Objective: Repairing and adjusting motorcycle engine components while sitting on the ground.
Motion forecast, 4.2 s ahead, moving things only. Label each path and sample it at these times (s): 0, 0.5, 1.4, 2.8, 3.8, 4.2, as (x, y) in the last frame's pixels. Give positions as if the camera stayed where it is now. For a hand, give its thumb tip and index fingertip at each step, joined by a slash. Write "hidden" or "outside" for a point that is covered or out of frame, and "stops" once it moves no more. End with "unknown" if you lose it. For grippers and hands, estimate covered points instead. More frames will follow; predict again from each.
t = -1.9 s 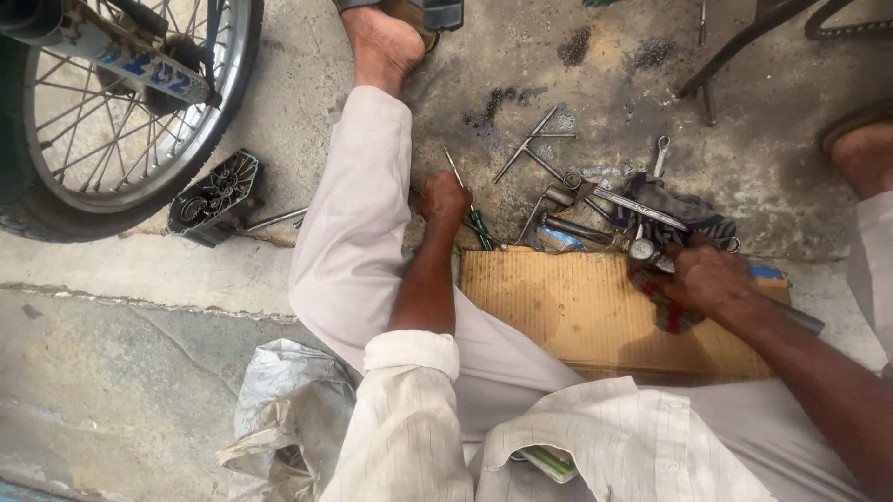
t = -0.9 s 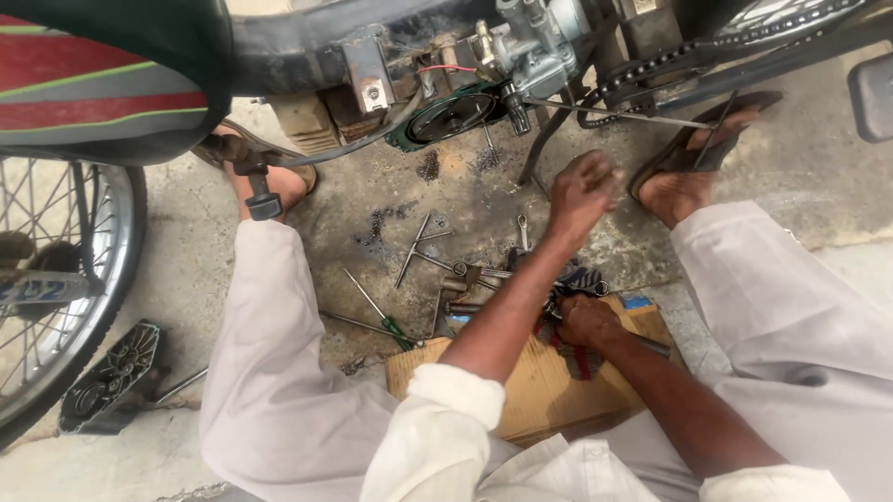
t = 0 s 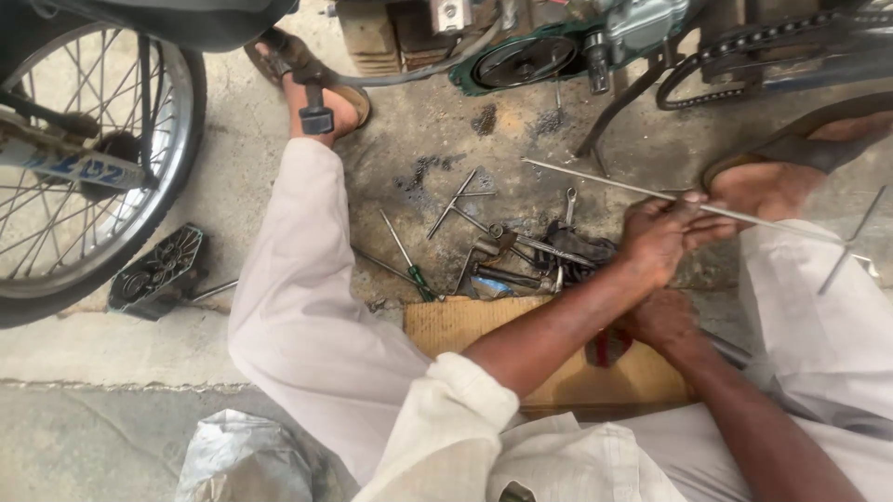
steel hammer with metal handle: (673, 321) (625, 281) (610, 266) (627, 266) (626, 250) (637, 230)
long steel T-handle wrench: (698, 206) (486, 254) (431, 191) stops
left hand: (695, 194)/(706, 203) (464, 245)/(477, 249) (496, 180)/(496, 161) (492, 175)/(498, 163) stops
right hand: (607, 305)/(620, 295) (609, 247)/(605, 247) (576, 252)/(589, 245) (589, 280)/(594, 258) (591, 257)/(590, 242) (597, 229)/(591, 214)

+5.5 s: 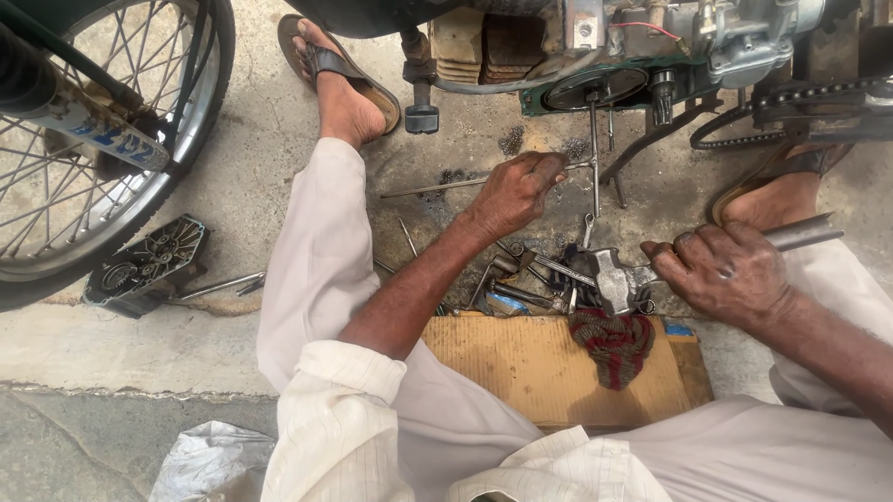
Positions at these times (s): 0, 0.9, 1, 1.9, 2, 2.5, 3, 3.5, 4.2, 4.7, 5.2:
steel hammer with metal handle: (709, 258) (694, 297) (695, 274) (679, 295) (714, 226) (706, 258) (694, 279) (677, 288) (703, 285) (699, 280) (709, 255)
right hand: (663, 257)/(674, 256) (656, 289)/(660, 284) (666, 266)/(664, 253) (636, 279)/(640, 275) (661, 252)/(662, 239) (658, 248)/(672, 245) (641, 275)/(654, 268) (638, 261)/(647, 253) (659, 274)/(670, 266) (663, 290)/(654, 267) (659, 250)/(672, 242)

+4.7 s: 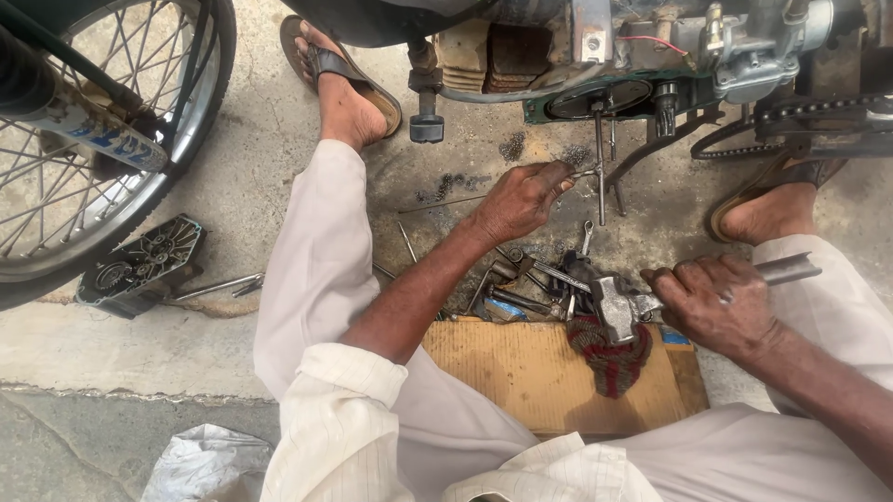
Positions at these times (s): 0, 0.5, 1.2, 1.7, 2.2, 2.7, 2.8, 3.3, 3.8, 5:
steel hammer with metal handle: (703, 290) (714, 265) (708, 262) (705, 258) (709, 288) (699, 296) (692, 299) (662, 300) (669, 303) (669, 303)
long steel T-handle wrench: (502, 192) (505, 191) (507, 191) (504, 193) (502, 186) (503, 196) (503, 209) (482, 289) stops
left hand: (567, 190)/(574, 173) (565, 191)/(570, 173) (562, 190)/(572, 172) (558, 185)/(568, 167) (557, 181)/(571, 168) (559, 193)/(571, 176) (565, 200)/(567, 191) (562, 233)/(561, 220) (594, 93)/(594, 96) (576, 138)/(558, 100)
right hand: (665, 298)/(657, 275) (662, 258)/(675, 251) (653, 245)/(672, 243) (660, 246)/(671, 238) (658, 276)/(675, 273) (661, 292)/(675, 288) (659, 303)/(663, 293) (604, 265)/(610, 244) (618, 127)/(619, 119) (632, 103)/(653, 61)

